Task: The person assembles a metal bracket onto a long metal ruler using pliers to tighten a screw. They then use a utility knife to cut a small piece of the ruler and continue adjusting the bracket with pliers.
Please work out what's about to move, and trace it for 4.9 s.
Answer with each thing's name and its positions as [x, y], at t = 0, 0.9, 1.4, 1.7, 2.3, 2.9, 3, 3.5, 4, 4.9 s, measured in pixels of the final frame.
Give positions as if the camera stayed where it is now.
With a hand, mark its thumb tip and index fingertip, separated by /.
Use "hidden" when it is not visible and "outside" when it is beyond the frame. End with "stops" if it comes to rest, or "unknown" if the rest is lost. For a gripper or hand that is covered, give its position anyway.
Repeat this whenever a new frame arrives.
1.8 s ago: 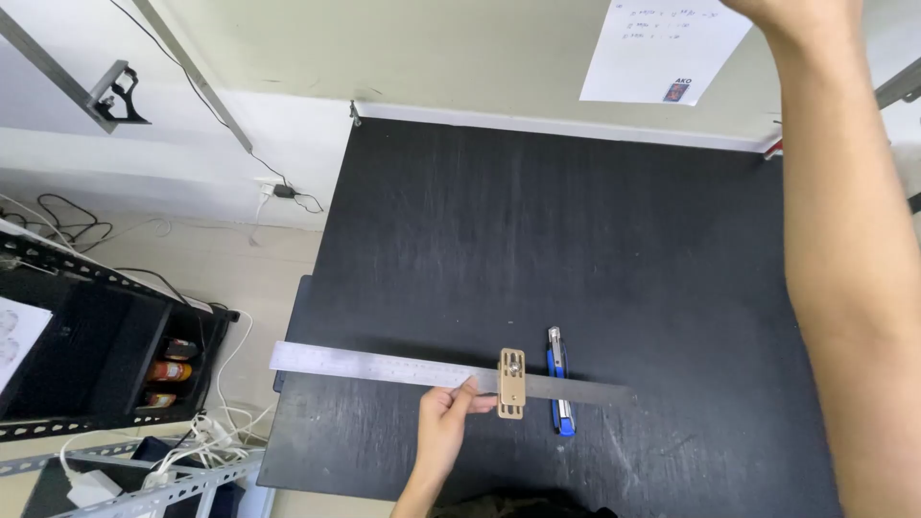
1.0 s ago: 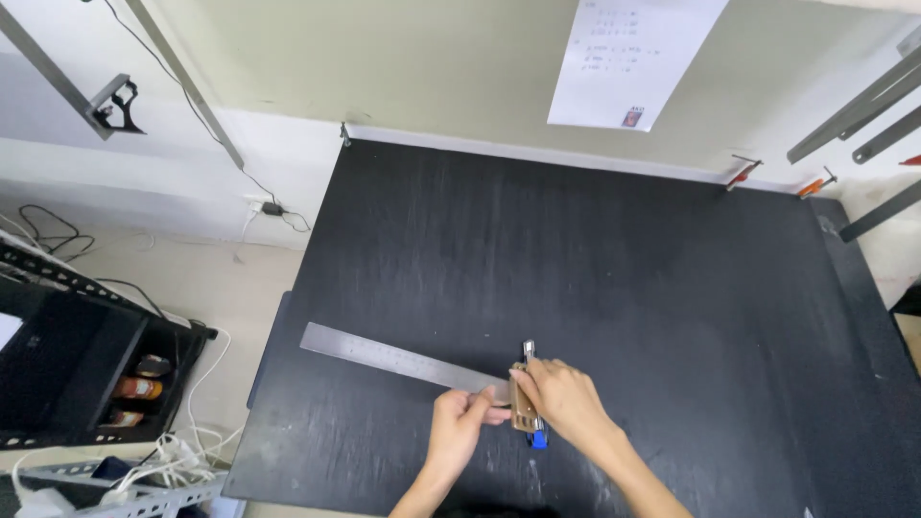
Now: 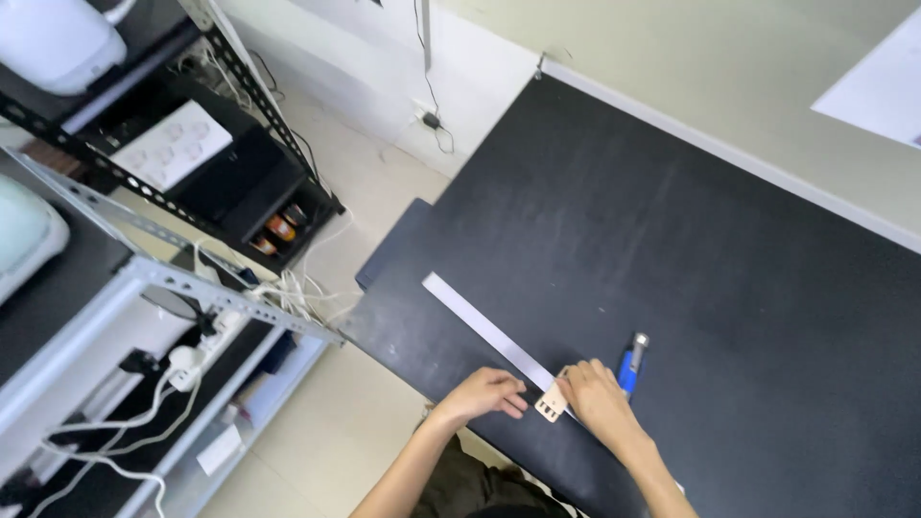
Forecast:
long steel ruler: [535, 373] [527, 395] [531, 355] [531, 355] [513, 370] [495, 364] [496, 369] [486, 364] [480, 370] [479, 371]
brass slotted bracket: [553, 401] [546, 394] [547, 376] [548, 361] [536, 385] [521, 380] [520, 385] [511, 388] [503, 388] [504, 396]
green-handled pliers: hidden outside [510, 277] [553, 424] [546, 409] [544, 416] [536, 415] [510, 412] [505, 412] [507, 431]
left hand: [521, 384]/[528, 394] outside [504, 282]/[510, 285] [515, 379]/[526, 378] [498, 375]/[500, 353] [480, 371]/[485, 348] [481, 372]/[486, 350] [474, 365]/[487, 347] [464, 371]/[475, 353] [464, 373]/[477, 357]
right hand: [558, 383]/[566, 387] [546, 383]/[555, 400] [490, 325]/[510, 320] [512, 427]/[527, 431] [521, 454]/[542, 430] [536, 425]/[533, 423] [531, 424]/[527, 424] [511, 425]/[507, 432] [484, 427]/[525, 421] [503, 443]/[526, 443]

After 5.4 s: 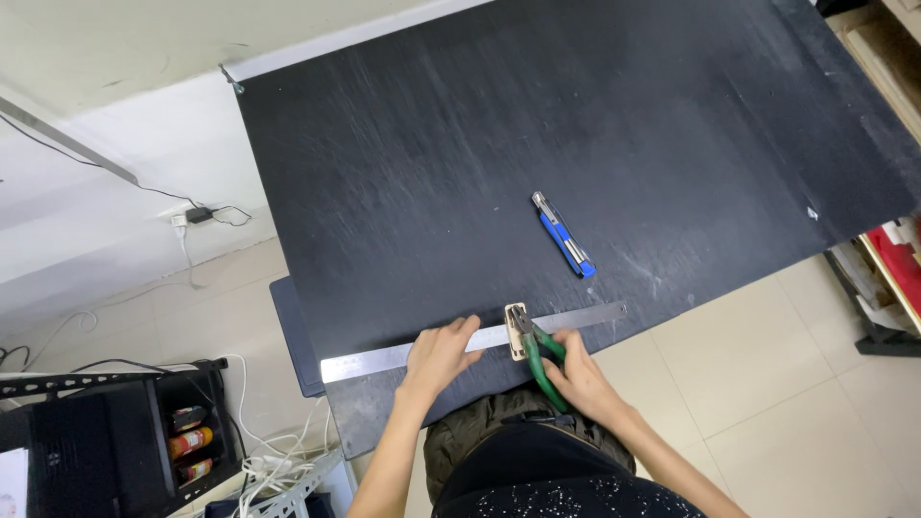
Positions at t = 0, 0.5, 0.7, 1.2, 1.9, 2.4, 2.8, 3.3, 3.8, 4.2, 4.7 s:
long steel ruler: [481, 340] [480, 342] [482, 342] [486, 342] [482, 352] [467, 366] [496, 353] [502, 347] [493, 339] [481, 335] [479, 323]
brass slotted bracket: [517, 332] [517, 334] [520, 335] [527, 333] [511, 353] [500, 356] [525, 341] [528, 341] [521, 329] [514, 323] [511, 312]
green-handled pliers: [538, 350] [536, 341] [539, 343] [547, 333] [557, 306] [617, 248] stops
left hand: [478, 355]/[472, 337] [480, 357]/[466, 340] [481, 357]/[471, 339] [487, 358]/[479, 339] [463, 374]/[463, 350] [461, 379]/[447, 361] [492, 374]/[477, 354] [487, 370]/[468, 349] [480, 356]/[455, 346] [471, 356]/[452, 337] [467, 346]/[442, 334]
right hand: [544, 360]/[550, 342] [544, 382]/[551, 364] [548, 394]/[552, 368] [584, 356]/[561, 314] [593, 303]/[554, 290] [551, 294]/[555, 277] [513, 330]/[522, 326] [520, 328]/[513, 322] [518, 316]/[516, 311] [513, 310]/[505, 301] [525, 338]/[502, 277]

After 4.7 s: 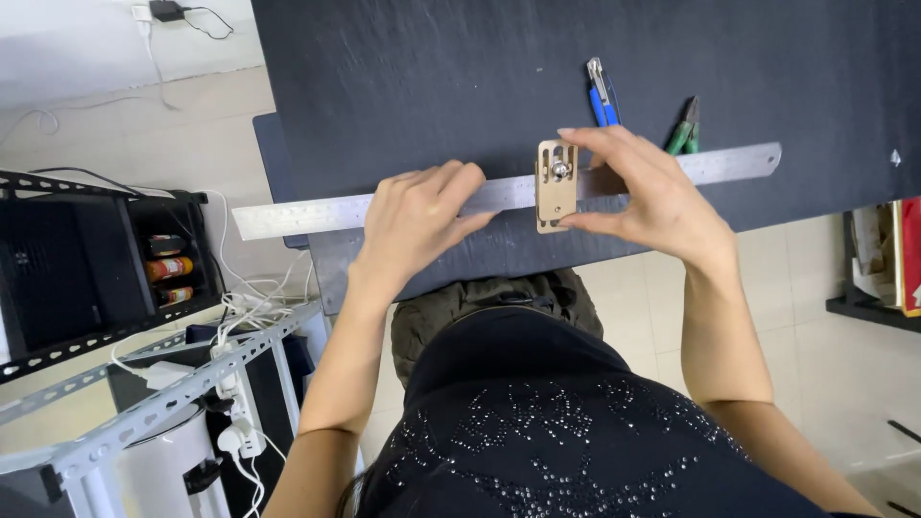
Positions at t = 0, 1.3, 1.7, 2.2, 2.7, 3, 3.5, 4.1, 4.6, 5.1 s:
long steel ruler: [511, 193] [550, 174] [548, 211] [509, 198] [508, 206] [509, 212] [508, 212] [507, 212] [506, 211] [502, 198]
brass slotted bracket: [555, 186] [643, 183] [613, 218] [581, 208] [608, 200] [612, 203] [610, 203] [608, 204] [606, 203] [592, 189]
left hand: [491, 217]/[467, 195] [574, 253]/[561, 228] [570, 222]/[551, 232] [547, 205]/[541, 217] [553, 207]/[544, 215] [545, 213]/[543, 222] [547, 215]/[548, 217] [543, 218]/[547, 214] [543, 215]/[548, 209] [534, 201]/[544, 195]
right hand: [563, 222]/[561, 136] [628, 232]/[682, 148] [615, 264]/[638, 188] [562, 258]/[590, 160] [580, 250]/[638, 166] [578, 254]/[641, 169] [578, 253]/[639, 171] [577, 257]/[635, 171] [575, 257]/[633, 170] [567, 241]/[615, 159]

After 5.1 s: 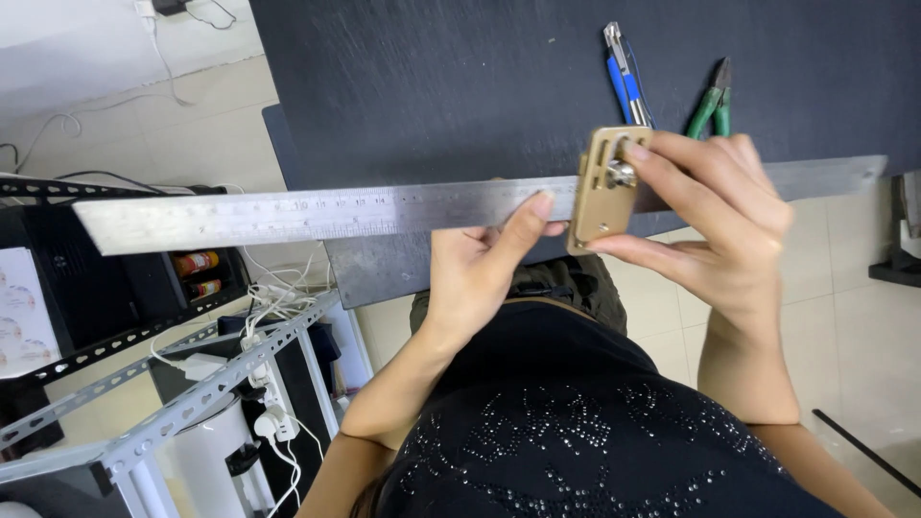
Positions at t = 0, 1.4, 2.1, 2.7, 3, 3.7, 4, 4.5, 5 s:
long steel ruler: [511, 201] [481, 176] [470, 199] [507, 220] [503, 219] [486, 177] [473, 169] [460, 159] [485, 155]
brass slotted bracket: [607, 189] [528, 174] [521, 197] [539, 251] [550, 213] [523, 191] [509, 163] [489, 154] [523, 181]
left hand: [545, 205]/[555, 196] [523, 186]/[497, 166] [516, 205]/[480, 218] [526, 227]/[506, 232] [545, 213]/[533, 231] [513, 180]/[500, 172] [505, 163]/[498, 155] [476, 150]/[484, 142] outside
right hand: [581, 243]/[631, 155] [519, 165]/[550, 156] [524, 180]/[543, 174] [538, 221]/[557, 222] [554, 183]/[563, 203] [523, 175]/[546, 179] [508, 137]/[523, 155] [490, 126]/[504, 145] [526, 148]/[543, 159]

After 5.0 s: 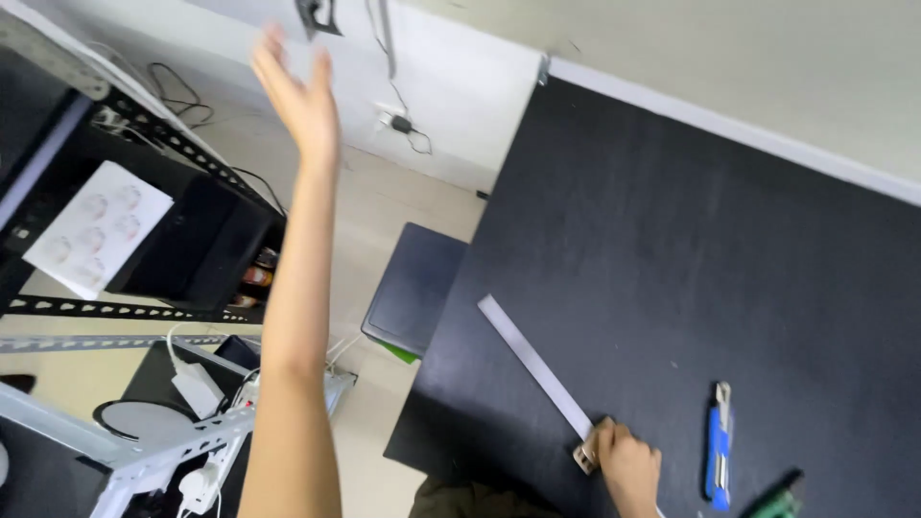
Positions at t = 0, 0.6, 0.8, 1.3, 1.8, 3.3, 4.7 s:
long steel ruler: [564, 403] [571, 421] outside stops
combination square: [314, 14] [447, 156] [497, 246] [557, 376] [562, 395] [588, 418] [615, 437]
left hand: [326, 57]/[282, 39] [417, 125]/[430, 116] [474, 247]/[499, 223] [523, 403]/[544, 340] [534, 432]/[549, 363] [588, 457]/[594, 409] [610, 470]/[618, 428]
right hand: [606, 429]/[612, 444] [592, 419]/[608, 435] [607, 407]/[618, 404] [631, 470]/[644, 456] [635, 484]/[643, 477] [628, 468]/[658, 434] outside/[700, 490]

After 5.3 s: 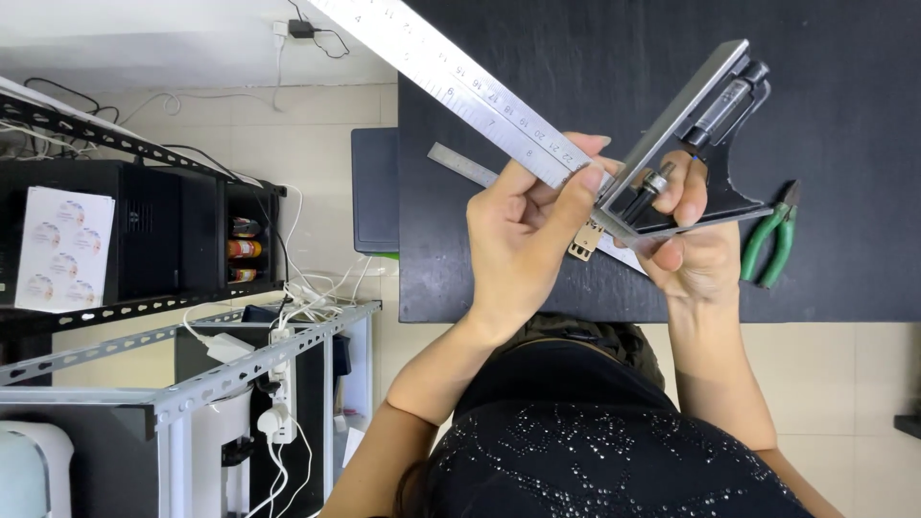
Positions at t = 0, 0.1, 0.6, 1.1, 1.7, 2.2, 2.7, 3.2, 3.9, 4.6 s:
green-handled pliers: [773, 235] [773, 235] [773, 235] [773, 235] [773, 235] [774, 214] [763, 225] [696, 216] [661, 193] [661, 193]
combination square: [602, 180] [603, 180] [609, 190] [611, 191] [611, 192] [540, 179] [569, 201] [559, 188] [586, 223] [558, 217]
left hand: [595, 178]/[599, 147] [599, 182]/[601, 149] [601, 193]/[606, 164] [602, 198]/[609, 168] [603, 199]/[606, 167] [525, 174]/[527, 156] [548, 184]/[561, 169] [543, 177]/[563, 169] [588, 197]/[606, 195] [553, 195]/[567, 191]
right hand: [678, 255]/[686, 220] [680, 258]/[688, 223] [680, 272]/[694, 236] [683, 277]/[696, 240] [681, 272]/[695, 237] [726, 228]/[778, 230] [735, 248]/[756, 253] [678, 246]/[684, 227] [608, 258]/[619, 229] [608, 243]/[600, 234]

